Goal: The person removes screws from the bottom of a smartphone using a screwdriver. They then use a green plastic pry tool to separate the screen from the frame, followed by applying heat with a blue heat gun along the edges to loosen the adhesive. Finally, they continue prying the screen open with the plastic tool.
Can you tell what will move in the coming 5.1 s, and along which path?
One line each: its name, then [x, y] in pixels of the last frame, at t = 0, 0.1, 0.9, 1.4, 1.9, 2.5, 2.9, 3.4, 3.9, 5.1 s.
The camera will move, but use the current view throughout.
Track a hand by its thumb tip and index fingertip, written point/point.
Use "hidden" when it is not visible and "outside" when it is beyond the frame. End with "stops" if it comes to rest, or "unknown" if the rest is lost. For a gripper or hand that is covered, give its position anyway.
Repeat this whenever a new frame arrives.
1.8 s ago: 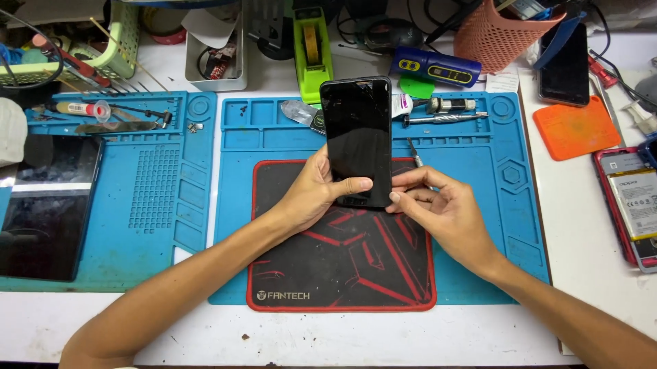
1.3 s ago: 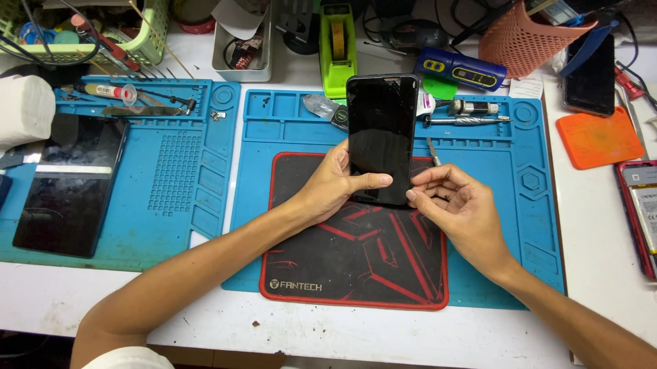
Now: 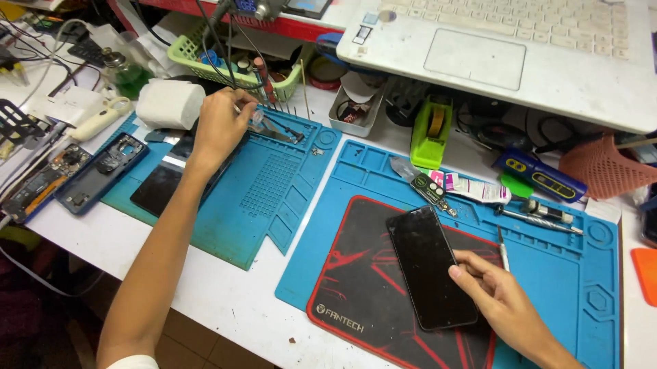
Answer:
black smartphone: [431, 269] [431, 267] [430, 269] [431, 269] [431, 268] [462, 252] [487, 240] [485, 254] [474, 236] [455, 230]
SIM ejector pin: hidden hidden hidden hidden hidden [421, 232] [494, 249] [495, 255] [532, 256] [482, 274]
left hand: [255, 103]/[258, 105] [247, 101]/[251, 97] [240, 103]/[244, 106] [240, 101]/[239, 112] [247, 106]/[252, 105] [415, 226]/[416, 219] [488, 248]/[488, 239] [488, 257]/[489, 247] [475, 232]/[462, 165] [467, 237]/[455, 189]
right hand: [452, 271]/[434, 260] [452, 270]/[435, 258] [451, 271]/[438, 253] [449, 270]/[436, 258] [452, 272]/[441, 256] [482, 259]/[466, 244] [518, 261]/[515, 232] [498, 259]/[504, 239] [532, 259]/[535, 251] [485, 280]/[490, 276]

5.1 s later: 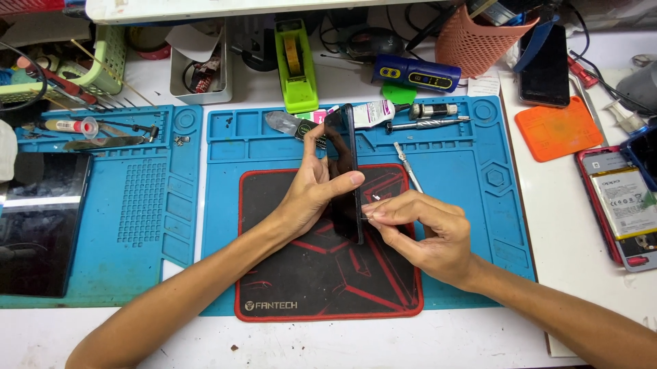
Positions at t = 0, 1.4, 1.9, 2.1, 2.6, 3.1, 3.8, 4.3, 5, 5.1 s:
SIM ejector pin: [365, 218] [435, 133] [443, 120] [424, 138] [431, 139] hidden hidden hidden hidden hidden
small SIM card tray: hidden hidden hidden hidden hidden hidden [391, 202] [386, 201] [400, 179] [415, 149]
left hand: [356, 177]/[332, 129] [349, 164]/[324, 118] [349, 172]/[330, 127] [346, 171]/[328, 130] [344, 151]/[320, 110] [350, 163]/[332, 120] [357, 173]/[331, 116] [350, 169]/[327, 118] [344, 162]/[330, 119] [342, 162]/[330, 120]
right hand: [372, 222]/[373, 217] [440, 130]/[439, 124] [447, 118]/[450, 113] [429, 136]/[428, 133] [443, 130]/[438, 124] [393, 197]/[383, 183] [393, 208]/[385, 188] [391, 203]/[382, 195] [407, 181]/[396, 174] [424, 152]/[420, 142]

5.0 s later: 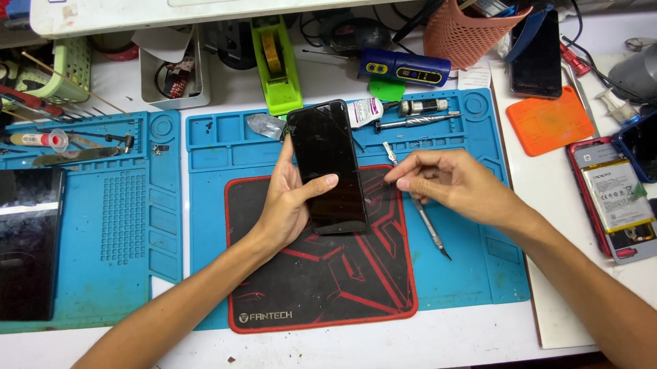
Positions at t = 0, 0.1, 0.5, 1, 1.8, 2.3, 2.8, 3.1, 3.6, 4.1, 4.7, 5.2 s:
black smartphone: [328, 168] [324, 177] [290, 185] [272, 188] [277, 189] [277, 193] [276, 189] [271, 189] [236, 169] [265, 173] [276, 184] [279, 184]
small SIM card tray: [390, 184] [404, 152] [414, 129] [411, 125] [417, 130] stops
silver craft knife: [420, 205] [420, 205] [420, 205] [420, 205] [420, 205] [420, 205] [420, 205] [420, 205] [420, 205] [420, 205] [488, 195] [505, 194]
white and purple glue tube: [363, 111] [363, 111] [363, 111] [363, 111] [363, 111] [363, 111] [363, 111] [363, 111] [329, 117] [353, 119] stops
left hand: [331, 171]/[314, 123] [329, 170]/[314, 124] [257, 154]/[334, 139] [238, 164]/[300, 138] [250, 162]/[305, 141] [246, 160]/[315, 164] [245, 158]/[312, 160] [252, 165]/[298, 146] [200, 138]/[259, 104] [252, 141]/[277, 128] [268, 153]/[291, 135] [270, 154]/[293, 136]
right hand: [397, 187]/[386, 180] [414, 156]/[409, 145] [429, 127]/[423, 124] [427, 121]/[419, 118] [338, 156]/[340, 150] [351, 150]/[344, 149] [343, 158]/[341, 159] [389, 114]/[404, 98] [356, 144]/[312, 132] [410, 187]/[447, 196] [478, 180]/[512, 191] [456, 125]/[457, 113]

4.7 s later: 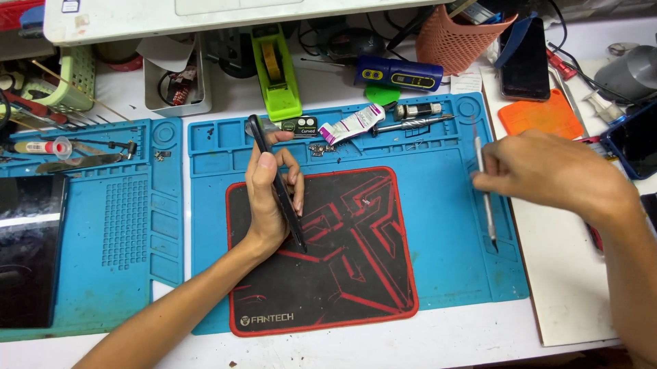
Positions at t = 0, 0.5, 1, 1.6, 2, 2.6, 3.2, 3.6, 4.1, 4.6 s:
silver craft knife: [485, 192] [500, 181] stops
right hand: [475, 180]/[508, 191] [452, 128]/[452, 117] [426, 128]/[439, 118] [422, 129]/[425, 122] [436, 124]/[446, 104] [438, 129]/[437, 123] [483, 120]/[476, 125] [443, 128]/[441, 119] [435, 124]/[438, 113] [436, 110]/[445, 101]

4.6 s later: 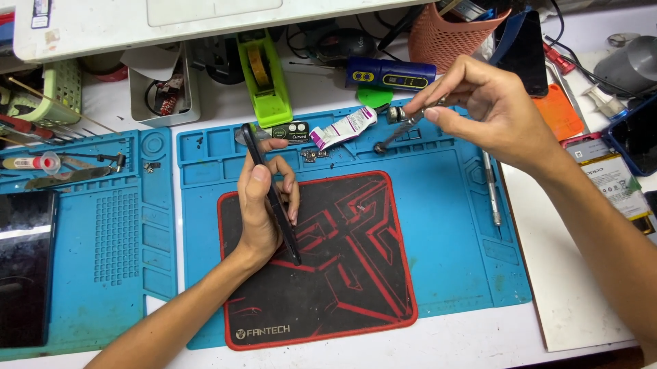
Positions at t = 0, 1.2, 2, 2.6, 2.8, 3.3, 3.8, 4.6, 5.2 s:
black smartphone: [272, 194] [272, 193] [273, 193] [295, 187] [296, 189] [293, 193] [289, 196] [290, 189] [292, 189]
silver precision screwdriver: [411, 123] [455, 96] [486, 89] [405, 194] [429, 186] [458, 204] [450, 191] stops
left hand: [264, 167]/[287, 145] [264, 168]/[286, 145] [266, 167]/[288, 146] [287, 155]/[277, 130] [288, 156]/[280, 132] [266, 150]/[283, 162] [284, 153]/[280, 143] [256, 155]/[272, 156] [257, 159]/[274, 148]
right hand: [427, 115]/[435, 105] [448, 92]/[459, 97] [480, 71]/[483, 93] [390, 206]/[386, 191] [412, 191]/[413, 183] [420, 183]/[440, 152] [327, 250]/[307, 229] [336, 239]/[321, 229] [330, 235]/[324, 236]

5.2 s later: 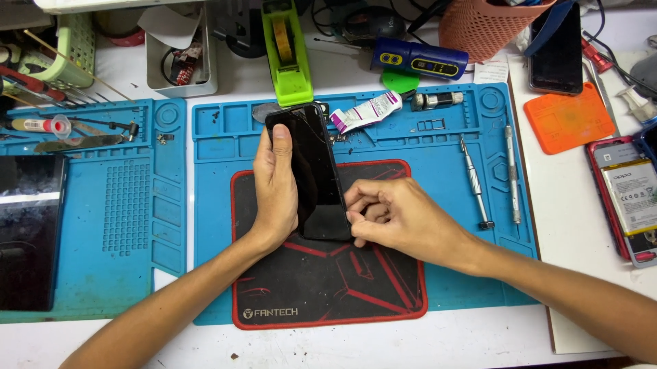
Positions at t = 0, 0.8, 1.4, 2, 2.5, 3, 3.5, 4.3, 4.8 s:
black smartphone: [311, 172] [311, 175] [312, 176] [338, 185] [358, 188] [372, 193] [377, 200] [377, 202] [374, 206]
green plastic pry tool: [400, 82] [400, 82] [388, 76] [420, 185] [452, 189] [474, 174] [469, 198] [460, 196] [461, 209]
left hand: [276, 139]/[293, 129] [283, 131]/[289, 110] [285, 131]/[299, 109] [320, 158]/[279, 133] [339, 172]/[341, 139] [338, 177]/[354, 148] [353, 167]/[367, 161] [348, 157]/[351, 177] [355, 169]/[355, 175]
right hand: [350, 221]/[343, 221] [407, 78]/[380, 77] [420, 85]/[388, 84] [425, 191]/[435, 180] [433, 193]/[445, 187] [463, 169]/[467, 178] [438, 205]/[437, 209] [431, 205]/[432, 211] [430, 218]/[430, 214]

